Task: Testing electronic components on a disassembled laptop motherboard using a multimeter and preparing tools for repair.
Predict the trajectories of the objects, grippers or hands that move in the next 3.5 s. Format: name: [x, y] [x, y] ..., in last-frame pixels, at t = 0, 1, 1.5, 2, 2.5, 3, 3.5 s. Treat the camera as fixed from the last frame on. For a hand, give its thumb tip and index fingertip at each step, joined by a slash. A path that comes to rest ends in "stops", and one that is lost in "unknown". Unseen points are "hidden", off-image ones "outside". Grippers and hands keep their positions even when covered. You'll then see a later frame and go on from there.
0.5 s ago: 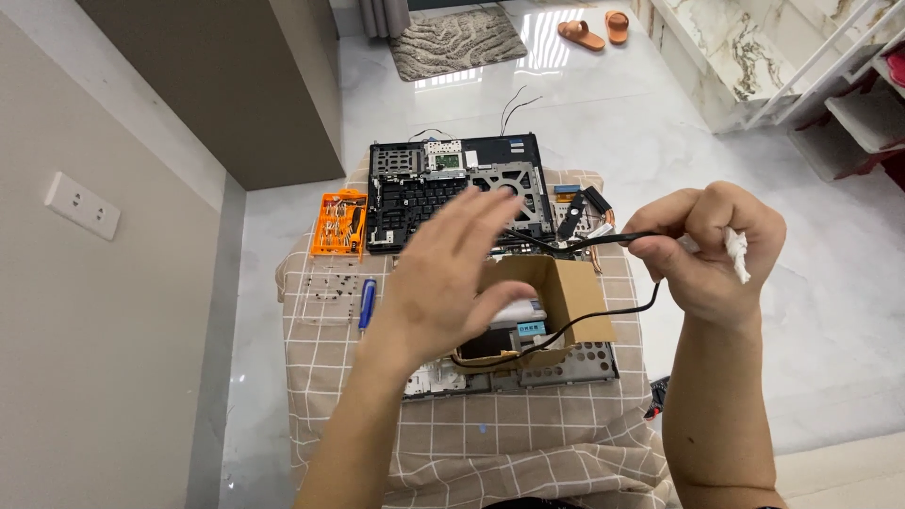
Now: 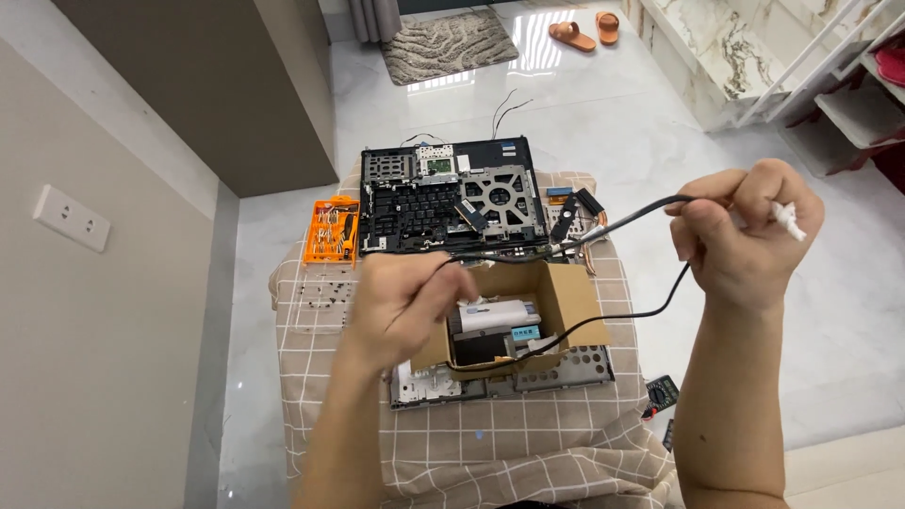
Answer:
blue soldering iron with black cord: [566, 247] [283, 411] [253, 418] [469, 373] [546, 362] [501, 386] [522, 388]
crumpled white tissue: [788, 219] [572, 291] [524, 284] [566, 279] [634, 271] [600, 394] [616, 474]
open cardboard box: [512, 315] [501, 325] [487, 327] [485, 302] stops
left hand: [461, 269]/[480, 301] [21, 486]/[13, 499] outside [590, 463]/[554, 453] [547, 415]/[579, 369] [462, 307]/[480, 299] [510, 369]/[487, 357]
right hand: [691, 204]/[752, 230] [530, 306]/[572, 295] [500, 299]/[513, 294] [514, 241]/[554, 234] [531, 263]/[600, 269] [520, 335]/[585, 363] [555, 404]/[604, 424]

